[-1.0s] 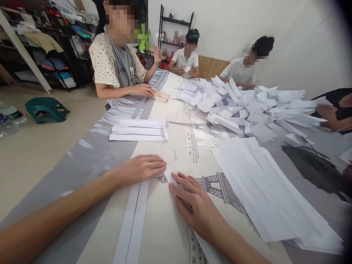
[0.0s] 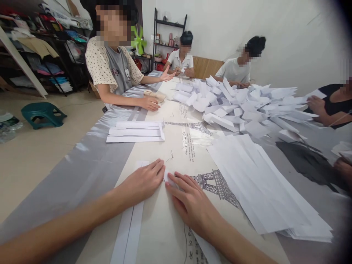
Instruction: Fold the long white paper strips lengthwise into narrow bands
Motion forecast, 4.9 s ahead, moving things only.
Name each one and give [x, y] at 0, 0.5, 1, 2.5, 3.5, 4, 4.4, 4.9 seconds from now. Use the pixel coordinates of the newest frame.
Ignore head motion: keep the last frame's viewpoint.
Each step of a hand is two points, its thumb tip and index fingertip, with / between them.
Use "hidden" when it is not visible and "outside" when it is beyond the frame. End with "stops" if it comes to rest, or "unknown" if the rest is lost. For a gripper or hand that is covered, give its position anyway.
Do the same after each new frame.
folded white paper strip: [186, 210] [176, 211] [174, 211] [160, 209] [158, 207] [159, 206] stops
left hand: [161, 176]/[165, 169] [161, 175]/[163, 169] [166, 176]/[163, 169] [166, 181]/[168, 157] [166, 181]/[165, 158] [165, 180]/[164, 160] [165, 177]/[161, 159] [159, 170]/[161, 159]
right hand: [177, 193]/[164, 186] [175, 205]/[165, 196] [175, 207]/[164, 199] outside/[155, 245] outside outside outside outside

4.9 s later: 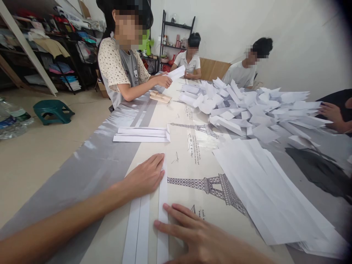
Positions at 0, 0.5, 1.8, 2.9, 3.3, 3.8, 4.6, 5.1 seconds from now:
folded white paper strip: [163, 205] [163, 205] [181, 180] [192, 187] [190, 191] [181, 192] stops
folded white paper band with end flap: [138, 216] [138, 216] [138, 216] [163, 186] stops
left hand: [164, 171]/[166, 160] [165, 170]/[166, 163] [155, 163]/[153, 166] [173, 179]/[180, 168] [174, 183]/[181, 172] [174, 184]/[180, 167] [174, 183]/[177, 166] [174, 183]/[176, 162]
right hand: outside outside [185, 197]/[185, 199] [190, 189]/[186, 176] [194, 196]/[185, 185] [184, 208]/[173, 186] [181, 206]/[174, 182] [182, 206]/[174, 183]

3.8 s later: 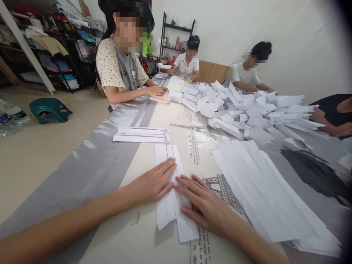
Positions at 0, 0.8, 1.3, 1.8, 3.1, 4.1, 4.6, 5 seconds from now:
folded white paper strip: [180, 192] [181, 191] [181, 191] [178, 188] [179, 186] [180, 183] stops
left hand: [174, 184]/[179, 167] [174, 183]/[177, 166] [174, 183]/[176, 163] stops
right hand: [183, 208]/[173, 186] [181, 206]/[173, 182] [181, 206]/[174, 183] [184, 239]/[179, 224] [187, 231]/[180, 229] [186, 225]/[180, 230] [182, 216]/[181, 223] [181, 223]/[178, 224]

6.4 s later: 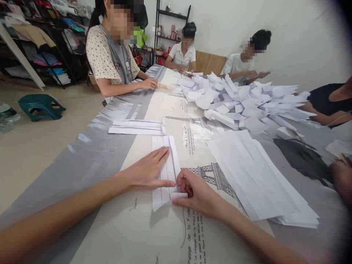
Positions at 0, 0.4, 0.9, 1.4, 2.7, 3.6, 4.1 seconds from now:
left hand: [175, 185]/[172, 152] [172, 194]/[171, 151] [173, 193]/[171, 151] [172, 194]/[172, 151] [177, 179]/[178, 150] [178, 187]/[180, 187] [178, 191]/[181, 185]
right hand: [177, 202]/[182, 189] [179, 199]/[181, 186] [187, 200]/[185, 187] [188, 196]/[187, 190] [174, 226]/[173, 205] [176, 224]/[173, 204] [177, 223]/[173, 203]

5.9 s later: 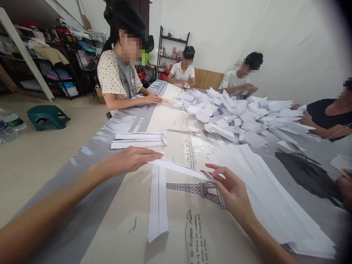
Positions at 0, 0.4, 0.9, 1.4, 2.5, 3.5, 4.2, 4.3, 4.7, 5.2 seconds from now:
folded white paper strip: [181, 169] [178, 170] [147, 147] [147, 156] [140, 138] [137, 140] stops
folded white paper band with end flap: [158, 197] [158, 197] [158, 197] [168, 198] [169, 205] [157, 203] stops
wide white paper sheet: [251, 192] [251, 192] [251, 192] [251, 192] [251, 192] [221, 186] [190, 198] [190, 199] [186, 198] [181, 198]
left hand: [148, 157]/[165, 157] [145, 157]/[162, 158] [126, 145]/[136, 140] [133, 159]/[139, 153] [136, 142]/[139, 139] [160, 174]/[168, 164] [172, 191]/[180, 176] [172, 191]/[180, 176] [172, 190]/[177, 179] [168, 181]/[176, 170]
right hand: [215, 178]/[214, 178] [204, 180]/[202, 167] [182, 238]/[170, 208] [176, 247]/[174, 246] [212, 183]/[210, 170] [218, 162]/[216, 160] [192, 184]/[191, 170] [194, 188]/[192, 173] [189, 202]/[179, 181] [183, 207]/[172, 186]

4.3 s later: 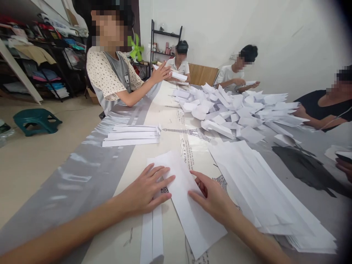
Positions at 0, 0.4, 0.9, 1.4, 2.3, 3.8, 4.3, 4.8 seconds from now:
wide white paper sheet: [189, 203] [184, 203] [179, 202] [178, 203] [176, 211] [178, 213] [179, 215] [178, 216]
left hand: [169, 196]/[177, 178] [169, 194]/[175, 182] [165, 186]/[173, 172] [162, 184]/[171, 172] [166, 185]/[168, 166] [164, 189]/[172, 184] [168, 192]/[171, 183] [167, 190]/[170, 169]
right hand: [192, 190]/[189, 174] [187, 208]/[176, 185] [181, 212]/[169, 190] [181, 211]/[170, 192] [179, 214]/[172, 196] unknown

